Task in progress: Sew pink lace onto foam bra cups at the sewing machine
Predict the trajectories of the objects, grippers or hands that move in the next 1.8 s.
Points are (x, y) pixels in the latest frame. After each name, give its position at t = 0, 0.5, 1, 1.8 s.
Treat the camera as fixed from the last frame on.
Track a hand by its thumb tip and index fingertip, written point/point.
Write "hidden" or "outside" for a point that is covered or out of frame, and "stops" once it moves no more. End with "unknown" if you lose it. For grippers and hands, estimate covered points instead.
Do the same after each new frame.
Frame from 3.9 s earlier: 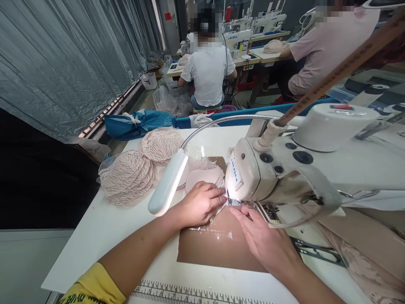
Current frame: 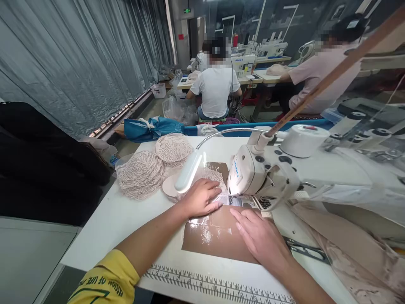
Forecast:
foam bra cup with pink lace: (206, 186) (214, 232) (214, 240) (214, 257)
dark metal scissors: (304, 249) (304, 249) (293, 241) (234, 225)
left hand: (222, 204)/(223, 192) (222, 261)/(230, 262) (214, 216)/(214, 194) (222, 227)/(225, 223)
right hand: (241, 221)/(232, 209) (307, 254)/(282, 242) (297, 247)/(282, 231) (227, 225)/(219, 216)

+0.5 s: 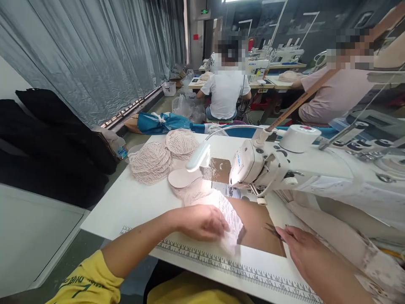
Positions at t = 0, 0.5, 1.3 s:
foam bra cup with pink lace: (214, 215) (213, 223) (213, 233)
dark metal scissors: (282, 235) (284, 230) (232, 209)
left hand: (219, 237)/(226, 239) (215, 203)/(216, 185) (222, 209)/(224, 208)
right hand: (297, 245)/(275, 233) (287, 235)/(276, 222) (226, 209)/(219, 202)

